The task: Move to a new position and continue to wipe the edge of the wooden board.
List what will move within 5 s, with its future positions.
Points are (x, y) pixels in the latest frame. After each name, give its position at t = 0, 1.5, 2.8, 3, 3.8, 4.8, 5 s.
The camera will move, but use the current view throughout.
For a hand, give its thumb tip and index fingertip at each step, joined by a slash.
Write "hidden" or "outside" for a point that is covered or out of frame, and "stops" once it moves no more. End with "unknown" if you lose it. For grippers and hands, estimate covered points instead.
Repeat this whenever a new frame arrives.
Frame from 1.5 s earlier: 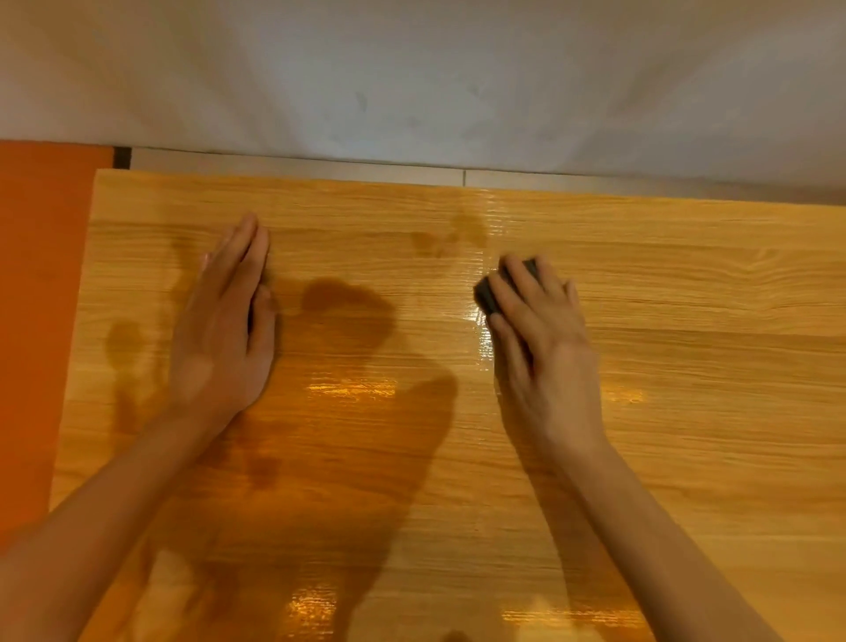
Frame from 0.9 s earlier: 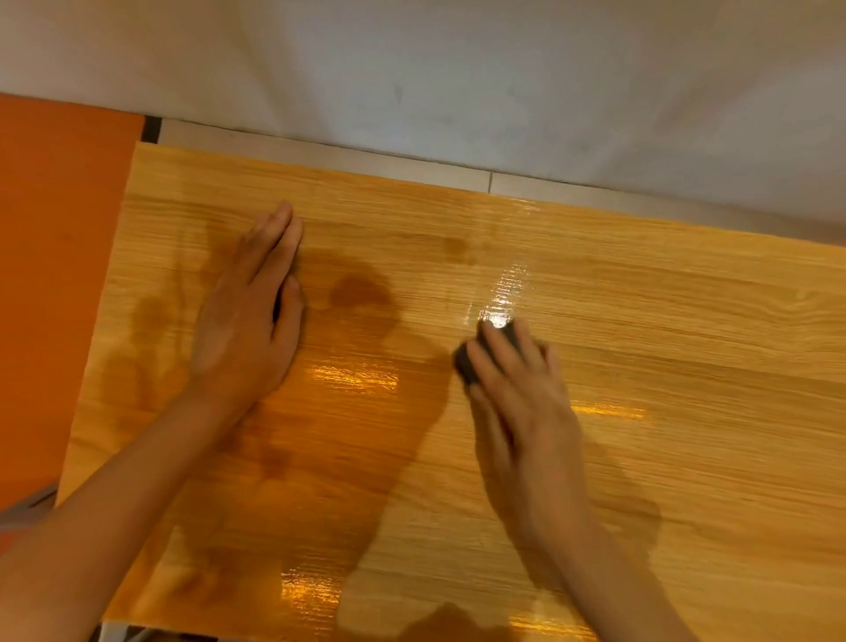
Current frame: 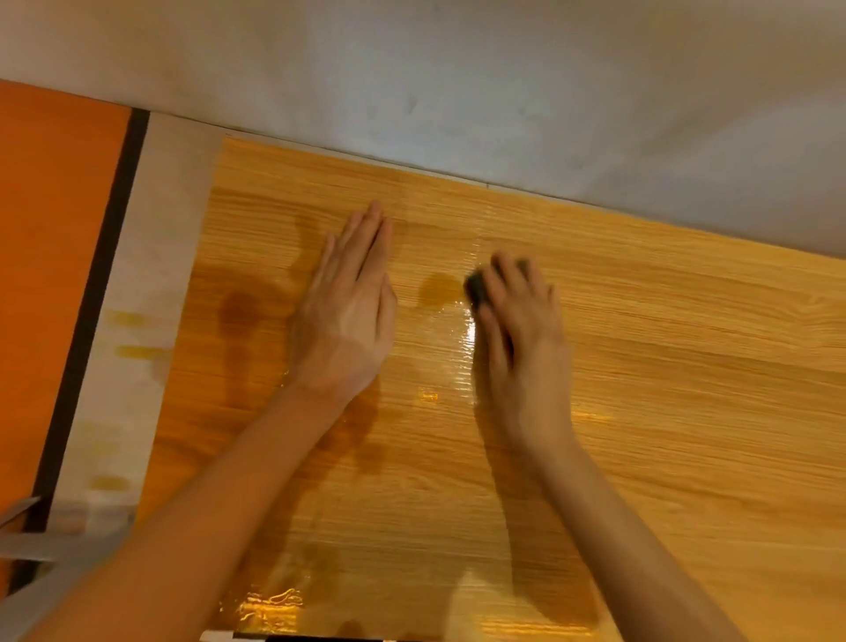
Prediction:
dark grey sponge: (492, 286) (577, 243) (496, 181) (451, 171) (471, 174) (333, 304) (383, 198)
left hand: (386, 270)/(380, 215) (408, 236)/(403, 174) (406, 231)/(397, 177) (369, 241)/(359, 183) (274, 252)/(255, 192) stops
right hand: (486, 305)/(486, 262) (568, 269)/(573, 225) (502, 161)/(497, 174) (453, 159)/(446, 171) (473, 159)/(467, 177) (319, 330)/(321, 281) (375, 215)/(382, 176)

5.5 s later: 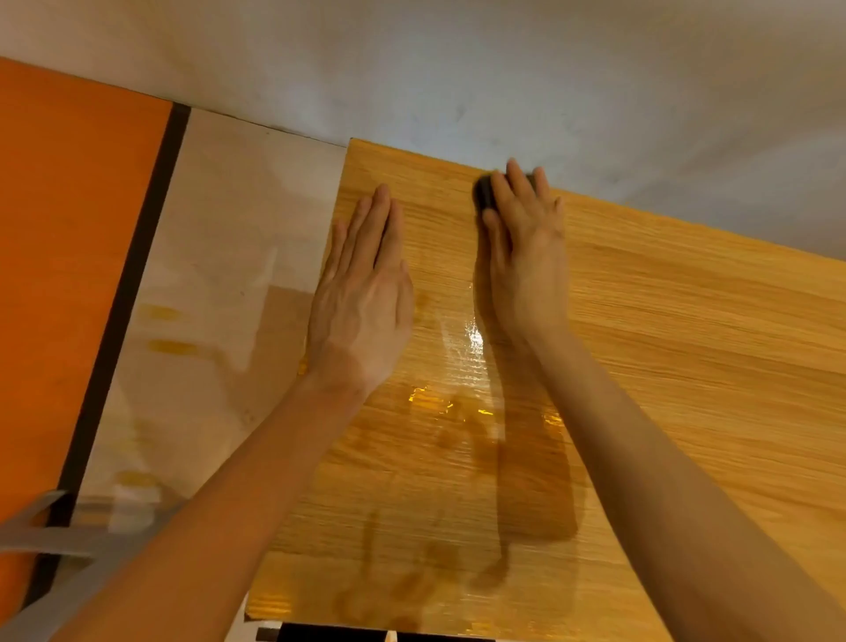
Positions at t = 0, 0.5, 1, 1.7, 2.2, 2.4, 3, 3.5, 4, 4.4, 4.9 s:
dark grey sponge: (502, 195) (423, 272) (437, 312) (555, 378) (456, 418) (585, 444) (594, 496) (600, 549) (519, 569) (347, 583) (354, 593)
left hand: (399, 258)/(388, 197) (358, 372)/(348, 310) (361, 375)/(352, 310) (355, 374)/(348, 315) (356, 371)/(348, 310) (344, 412)/(346, 345) (313, 492)/(310, 426) (311, 495)/(311, 430) (310, 491)/(310, 429) (294, 531)/(296, 464) (294, 561)/(286, 492)
right hand: (495, 211)/(497, 173) (421, 293)/(414, 251) (435, 342)/(429, 296) (552, 407)/(547, 359) (453, 453)/(452, 399) (573, 472)/(583, 423) (578, 520)/(596, 473) (589, 572)/(603, 522) (517, 601)/(519, 544) (349, 615)/(340, 555) (362, 627)/(356, 555)

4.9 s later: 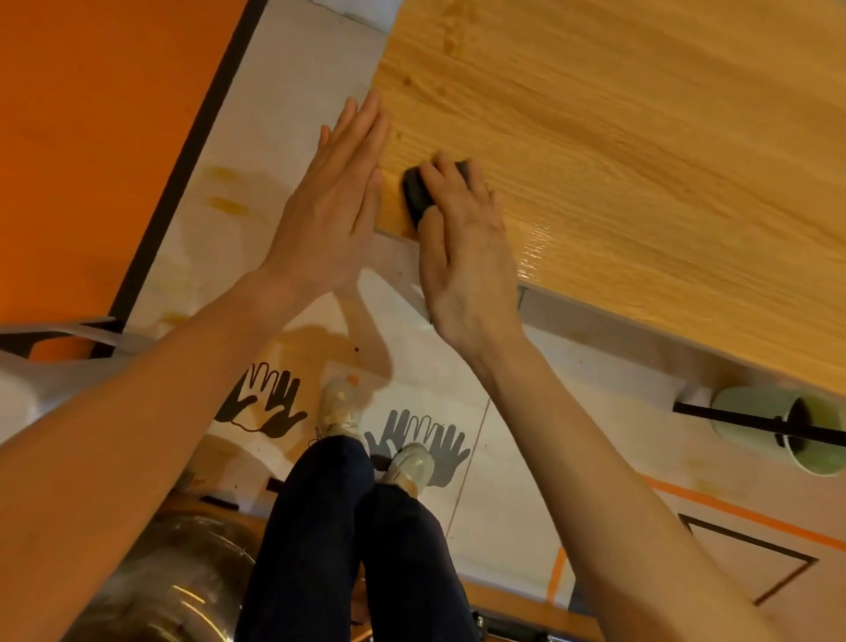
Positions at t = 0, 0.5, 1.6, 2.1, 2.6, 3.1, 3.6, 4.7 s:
dark grey sponge: (432, 189) (426, 225) (365, 211) (343, 208) (348, 190) (379, 132) (380, 93) (357, 83)
left hand: (378, 164)/(379, 103) (370, 164)/(377, 105) (313, 215)/(328, 183) (288, 215)/(311, 178) (336, 216)/(307, 191) (343, 188)/(324, 153) (347, 194)/(335, 155) (395, 135)/(349, 102)
right hand: (437, 210)/(436, 164) (431, 260)/(424, 204) (380, 248)/(362, 193) (371, 243)/(335, 197) (330, 189)/(318, 190) (394, 158)/(367, 122) (393, 117)/(368, 75) (357, 65)/(355, 86)

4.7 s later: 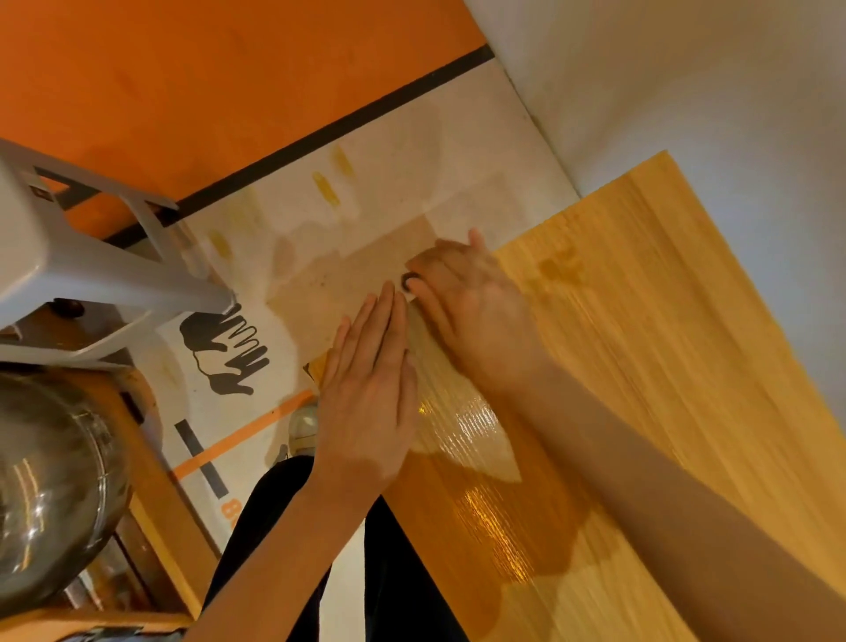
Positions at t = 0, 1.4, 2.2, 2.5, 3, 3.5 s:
dark grey sponge: (415, 281) (505, 228) (601, 168) (624, 282) (665, 176) (643, 268)
left hand: (405, 350)/(396, 293) (495, 292)/(468, 236) (514, 284)/(483, 229) (514, 285)/(485, 228) (514, 286)/(496, 222) (494, 299)/(487, 234)
right hand: (419, 276)/(418, 275) (513, 220)/(503, 217) (617, 161)/(598, 159) (616, 316)/(612, 268) (645, 190)/(662, 154) (634, 276)/(648, 226)

